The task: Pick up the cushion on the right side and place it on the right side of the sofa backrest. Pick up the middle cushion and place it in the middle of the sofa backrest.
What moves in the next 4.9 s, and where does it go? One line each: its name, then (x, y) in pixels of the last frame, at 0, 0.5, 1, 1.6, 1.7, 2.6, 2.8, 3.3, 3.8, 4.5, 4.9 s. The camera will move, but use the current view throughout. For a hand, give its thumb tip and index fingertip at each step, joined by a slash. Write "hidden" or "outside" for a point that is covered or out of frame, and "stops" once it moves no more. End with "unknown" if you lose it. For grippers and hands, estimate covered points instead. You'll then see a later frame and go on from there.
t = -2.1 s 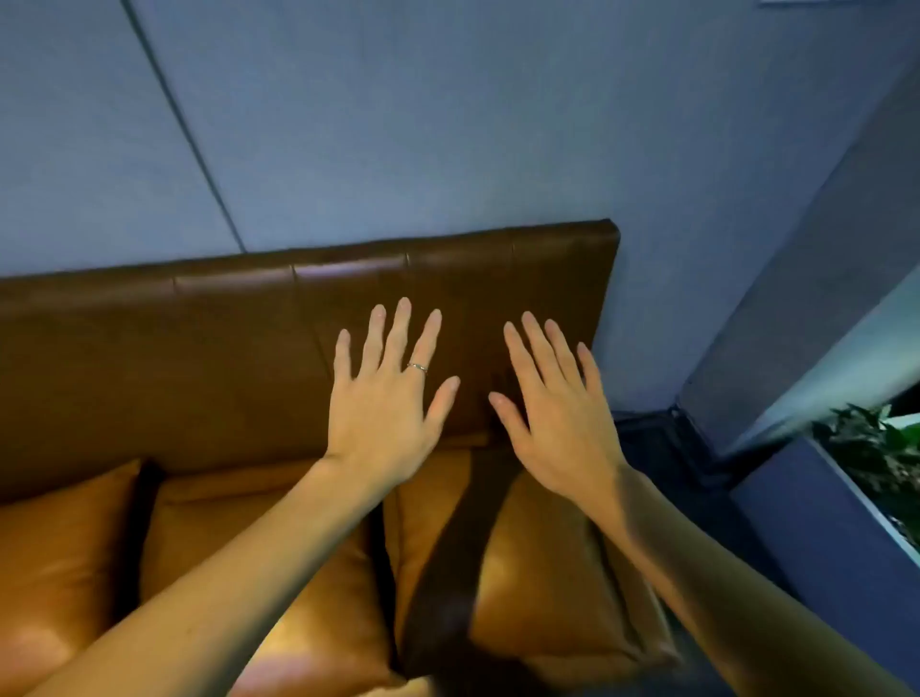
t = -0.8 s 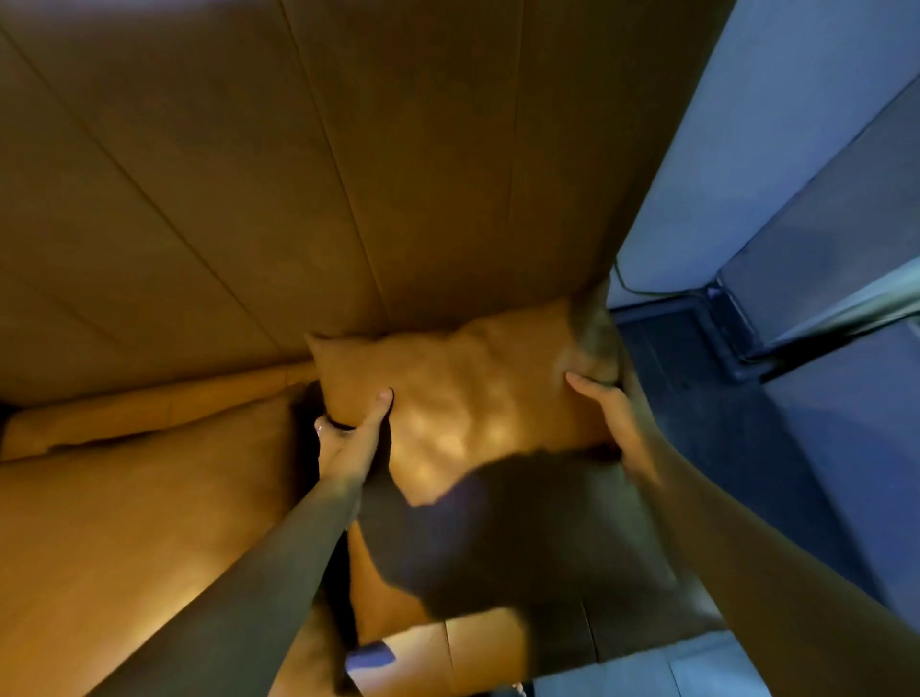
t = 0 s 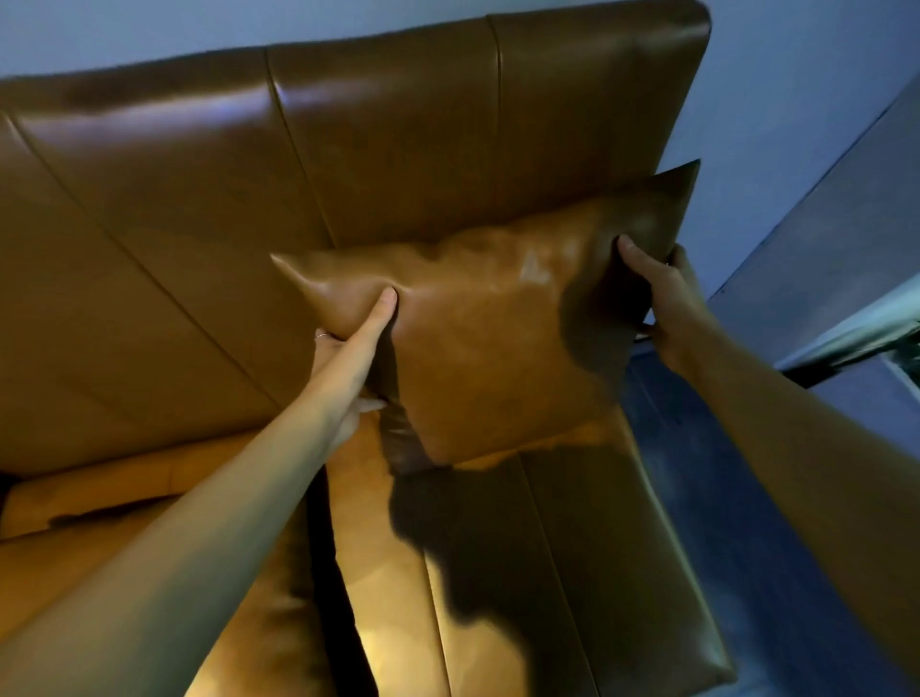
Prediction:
brown leather cushion: (201, 618) (201, 618) (201, 618) (201, 618) (201, 618) (133, 513) (125, 426) (164, 409) (184, 408) (234, 401) (234, 401)
left hand: (393, 292)/(352, 320) (414, 293)/(366, 319) (397, 301)/(379, 317) (171, 472)/(157, 458) (117, 506)/(102, 495) outside outside outside outside outside outside
right hand: (618, 244)/(634, 241) (622, 247)/(650, 246) (597, 279)/(652, 228) (259, 510)/(285, 437) (220, 536)/(257, 463) (181, 426)/(273, 397) (178, 366)/(274, 337) (181, 352)/(289, 330) (197, 349)/(302, 329) outside outside

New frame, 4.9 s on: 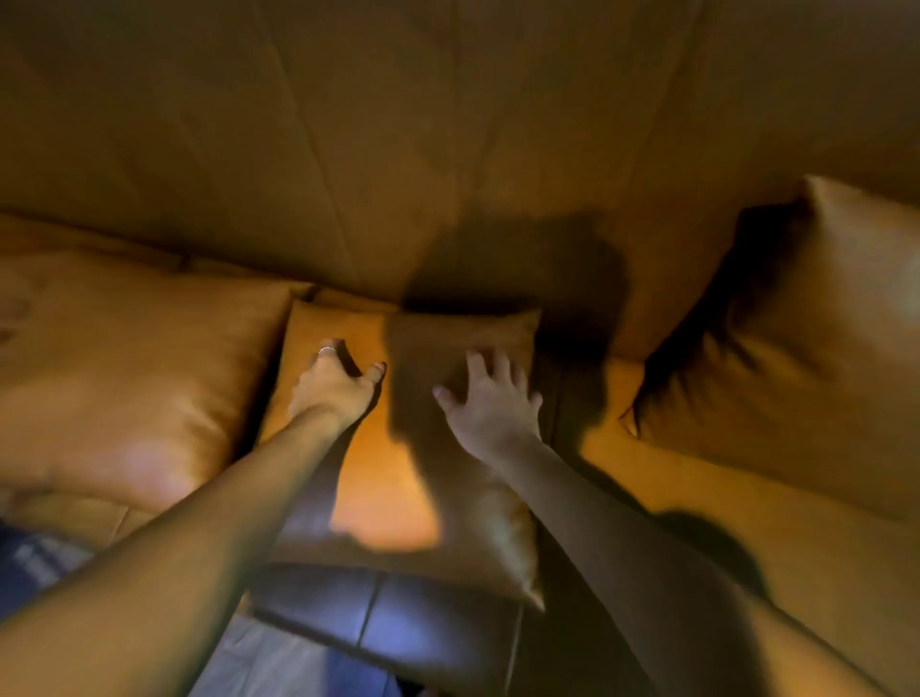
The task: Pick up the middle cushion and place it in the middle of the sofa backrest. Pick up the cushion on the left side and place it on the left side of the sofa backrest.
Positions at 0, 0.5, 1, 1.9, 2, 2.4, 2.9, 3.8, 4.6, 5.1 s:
brown leather cushion: (402, 446) (400, 440) (474, 282) (499, 295) (500, 295) (491, 297) (559, 303) stops
brown leather cushion: (137, 377) (137, 377) (137, 377) (137, 377) (137, 377) (137, 377) (137, 377) (122, 361) (193, 214) (206, 219)
left hand: (380, 358)/(341, 348) (345, 341)/(300, 353) (377, 183)/(337, 216) (427, 193)/(375, 221) (427, 192)/(372, 221) (368, 252)/(329, 253) (121, 302)/(95, 309) (48, 253)/(50, 289) (53, 122)/(85, 172) (66, 153)/(75, 176)
right hand: (438, 384)/(470, 349) (453, 344)/(517, 358) (563, 290)/(655, 247) (576, 281)/(664, 264) (576, 283)/(663, 267) (546, 303)/(611, 246) (229, 344)/(260, 292) (183, 315)/(269, 310) (215, 245)/(318, 198) (216, 242)/(315, 209)

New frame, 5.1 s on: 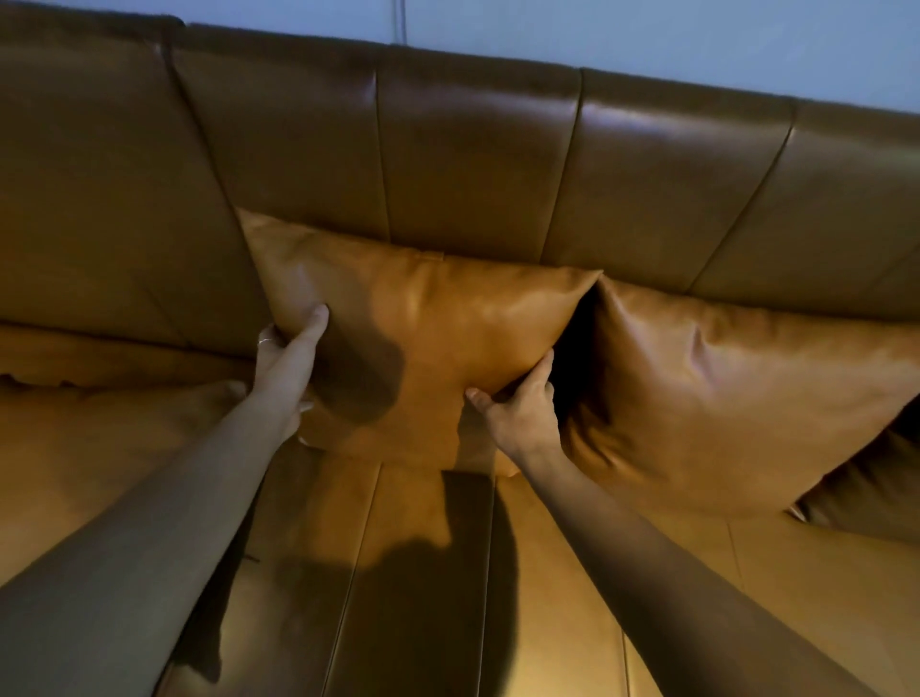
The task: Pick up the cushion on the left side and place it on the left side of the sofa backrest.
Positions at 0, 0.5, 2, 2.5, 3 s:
brown leather cushion: (79, 460) (79, 460) (79, 460) (46, 520) (35, 406)
left hand: (320, 308)/(282, 320) (330, 316)/(294, 321) outside outside outside
right hand: (469, 385)/(555, 344) (439, 401)/(512, 345) (104, 472)/(172, 435) (151, 428)/(236, 433) (126, 347)/(220, 341)

